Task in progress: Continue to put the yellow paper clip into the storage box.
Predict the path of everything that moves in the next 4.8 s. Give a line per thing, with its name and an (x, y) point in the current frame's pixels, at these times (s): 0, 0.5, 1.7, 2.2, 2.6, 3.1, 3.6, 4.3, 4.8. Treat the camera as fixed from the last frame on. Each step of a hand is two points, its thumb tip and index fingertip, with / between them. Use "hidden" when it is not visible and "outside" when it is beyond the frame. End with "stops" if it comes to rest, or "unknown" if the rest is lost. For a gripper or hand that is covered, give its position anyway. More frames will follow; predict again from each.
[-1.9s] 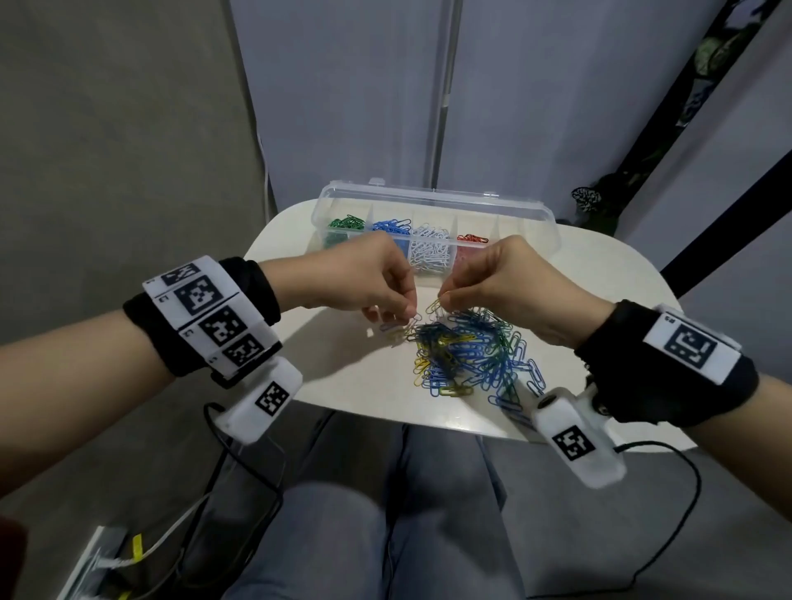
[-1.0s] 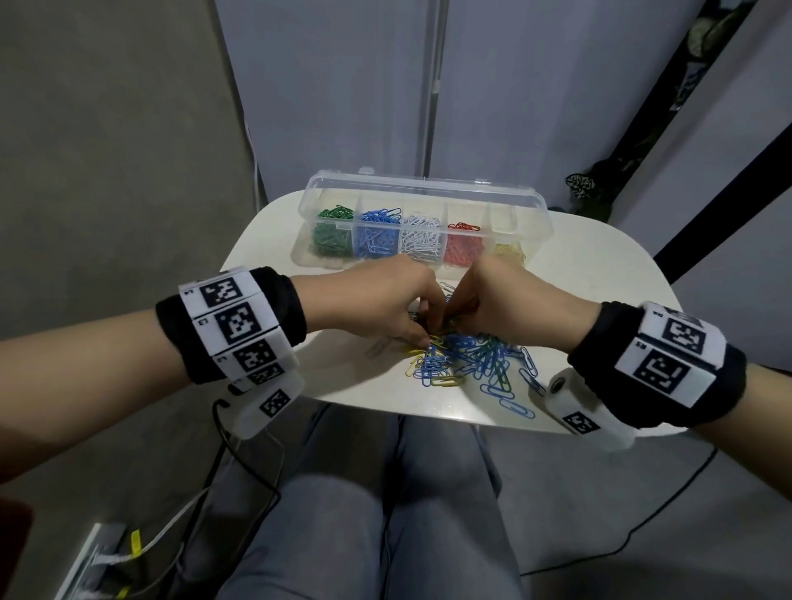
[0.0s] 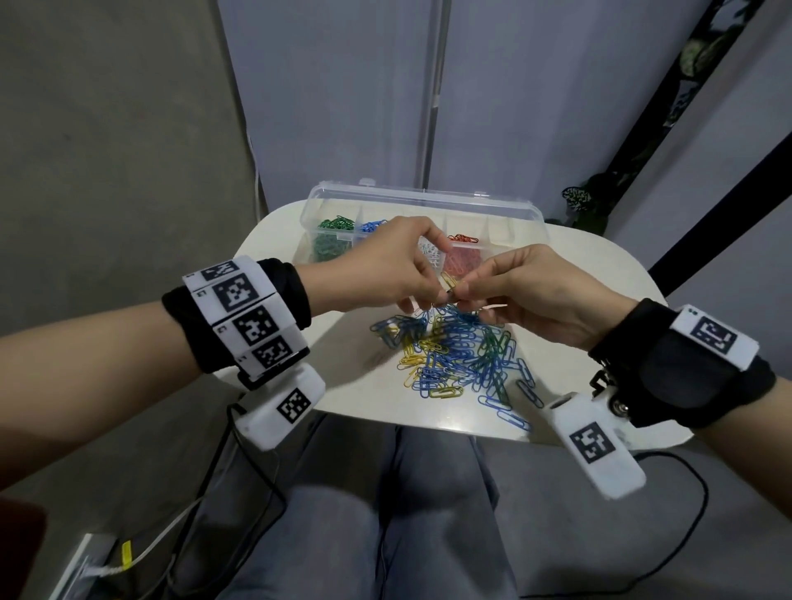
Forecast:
yellow paper clip: (448, 283) (466, 262) hidden hidden hidden hidden hidden hidden hidden
bunch of blue paper clips: hidden hidden hidden (461, 326) (453, 326) (469, 298) (453, 260) hidden hidden
left hand: (443, 298)/(447, 253) (465, 278)/(452, 280) (377, 202)/(383, 202) (443, 247)/(440, 229) (438, 281)/(436, 263) (451, 295)/(448, 287) (436, 242)/(431, 254) (359, 287)/(357, 277) (407, 346)/(394, 309)
right hand: (459, 297)/(461, 298) (475, 275)/(487, 270) (501, 232)/(513, 225) (457, 371)/(446, 318) (462, 331)/(453, 325) (475, 302)/(467, 293) (464, 263)/(441, 255) (381, 213)/(387, 200) (445, 259)/(446, 249)

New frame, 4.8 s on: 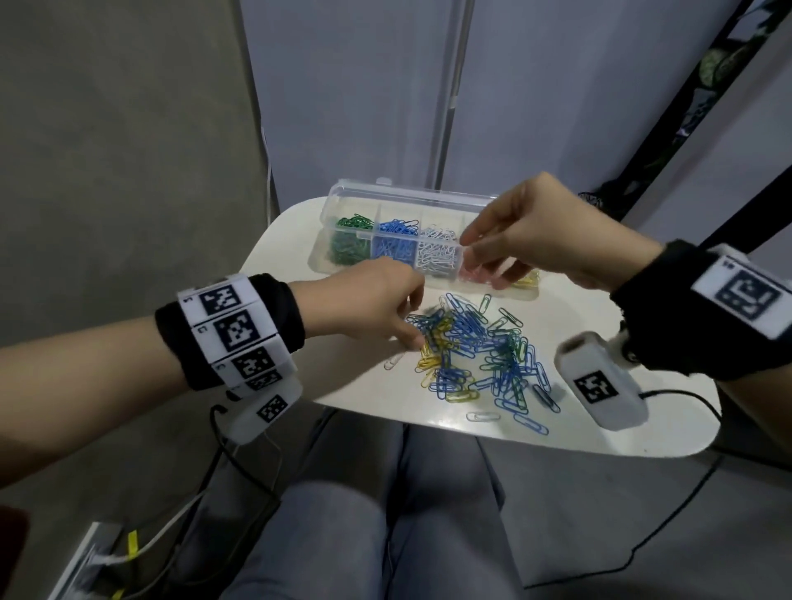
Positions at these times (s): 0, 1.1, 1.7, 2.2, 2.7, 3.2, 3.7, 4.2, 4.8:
blue paper clip: hidden (420, 283) (423, 237) (425, 199) hidden hidden hidden hidden hidden
green paper clip: hidden hidden hidden hidden (416, 304) (416, 309) (365, 191) hidden hidden
left hand: (423, 346)/(412, 309) (413, 297)/(419, 265) (420, 317)/(426, 295) (421, 322)/(415, 309) (407, 308)/(407, 307) (404, 312)/(410, 310) (353, 197)/(351, 189) (414, 221)/(411, 211) (482, 305)/(497, 295)
right hand: (467, 262)/(468, 251) (445, 293)/(449, 290) (473, 260)/(479, 256) (425, 214)/(431, 206) (451, 241)/(452, 236) (448, 329)/(449, 323) (457, 326)/(456, 321) (517, 302)/(511, 292) (524, 317)/(517, 321)

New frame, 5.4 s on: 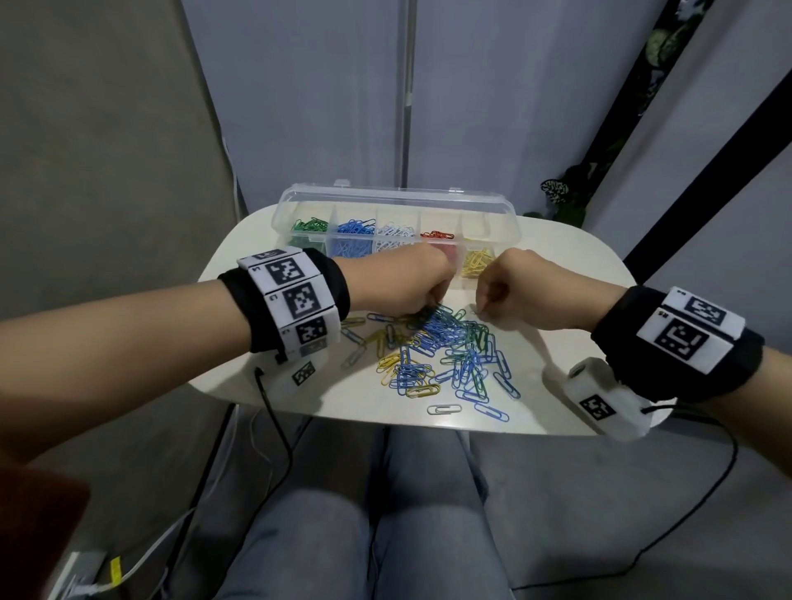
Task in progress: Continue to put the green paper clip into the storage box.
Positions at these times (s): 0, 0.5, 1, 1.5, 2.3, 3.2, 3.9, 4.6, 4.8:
green paper clip: hidden (437, 304) (444, 295) (430, 286) (340, 194) hidden hidden hidden hidden
green paper clip: hidden hidden hidden hidden (478, 288) (496, 323) (495, 324) (492, 329) (491, 330)
left hand: (421, 297)/(431, 303) (428, 301)/(426, 297) (438, 289)/(434, 295) (418, 282)/(414, 285) (332, 191)/(331, 186) (458, 319)/(455, 310) (435, 303)/(432, 302) (464, 315)/(467, 312) (460, 307)/(462, 312)
right hand: (494, 315)/(485, 317) (476, 328)/(475, 324) (464, 318)/(453, 302) (467, 318)/(463, 316) (485, 303)/(482, 295) (503, 326)/(502, 323) (506, 321)/(489, 315) (509, 323)/(501, 327) (511, 325)/(498, 325)

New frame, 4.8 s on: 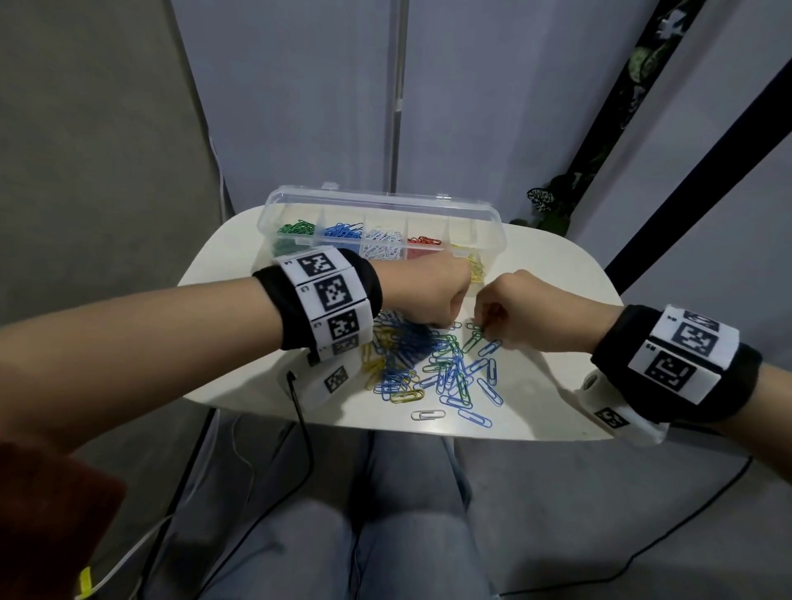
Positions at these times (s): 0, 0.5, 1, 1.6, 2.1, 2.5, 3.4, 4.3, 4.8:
green paper clip: (474, 336) (464, 333) (456, 341) (390, 225) hidden hidden hidden hidden hidden
green paper clip: hidden (436, 305) (354, 228) (295, 225) (255, 211) (283, 203) hidden hidden hidden
blue paper clip: hidden hidden hidden (282, 258) (252, 236) (288, 212) (338, 183) hidden hidden
left hand: (444, 313)/(446, 318) (434, 306)/(433, 303) (351, 254)/(349, 254) (289, 247)/(289, 246) (252, 226)/(249, 220) (285, 200)/(274, 203) (289, 201)/(278, 197) (416, 341)/(421, 307) (422, 339)/(426, 329)
right hand: (494, 331)/(482, 331) (474, 337)/(460, 332) (472, 340)/(471, 342) (391, 245)/(403, 242) (283, 198)/(297, 197) (288, 229)/(303, 228) (340, 194)/(345, 195) (442, 329)/(445, 314) (443, 338)/(449, 330)

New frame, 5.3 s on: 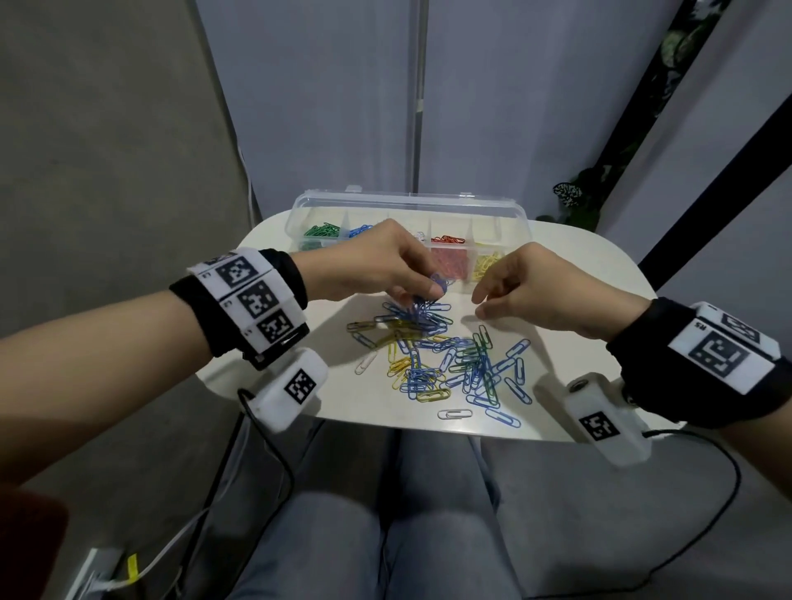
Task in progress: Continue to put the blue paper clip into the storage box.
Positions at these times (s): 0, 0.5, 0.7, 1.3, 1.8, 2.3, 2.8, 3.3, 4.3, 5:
bunch of blue paper clips: (437, 286) (386, 255) (369, 226) (406, 281) (393, 270) (371, 200) hidden hidden hidden hidden
green paper clip: hidden hidden hidden hidden (419, 280) (426, 276) (425, 267) (343, 206) hidden hidden
left hand: (438, 297)/(439, 292) (391, 250)/(394, 245) (374, 222)/(374, 217) (410, 279)/(412, 271) (396, 278)/(400, 267) (365, 216)/(367, 202) (410, 205)/(399, 210) (338, 216)/(340, 217) (475, 336)/(504, 315) (476, 332)/(477, 325)
right hand: (470, 313)/(473, 305) (451, 315)/(454, 307) (443, 301)/(447, 300) (415, 276)/(417, 268) (430, 270)/(431, 259) (435, 268)/(434, 260) (432, 258)/(440, 250) (427, 233)/(428, 229) (509, 339)/(510, 334) (508, 342)/(514, 335)

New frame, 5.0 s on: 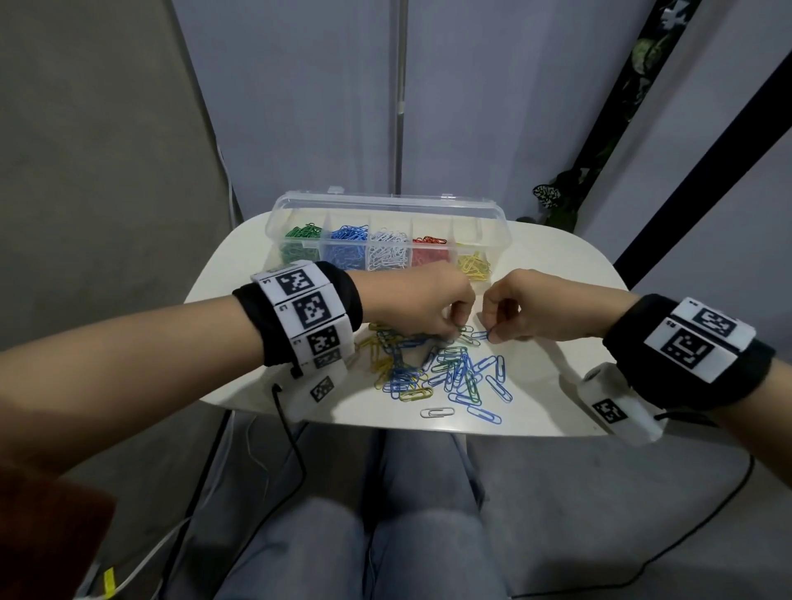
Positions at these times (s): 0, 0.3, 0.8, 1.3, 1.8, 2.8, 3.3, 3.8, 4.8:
green paper clip: (467, 334) (413, 255) hidden hidden hidden hidden hidden hidden hidden
bunch of blue paper clips: hidden hidden hidden (498, 367) (489, 361) (414, 229) (356, 229) hidden hidden
left hand: (458, 331)/(458, 324) (403, 264)/(397, 261) (315, 214)/(306, 203) (452, 390)/(460, 342) (449, 376)/(454, 331) (361, 286)/(359, 268) (303, 279)/(301, 266) (332, 306)/(333, 283) (469, 392)/(492, 385)
right hand: (489, 341)/(495, 334) (489, 340)/(493, 333) (486, 334)/(493, 329) (509, 379)/(509, 369) (495, 379)/(477, 352) (418, 235)/(421, 230) (353, 223)/(352, 207) (376, 208)/(374, 200) (476, 364)/(488, 369)

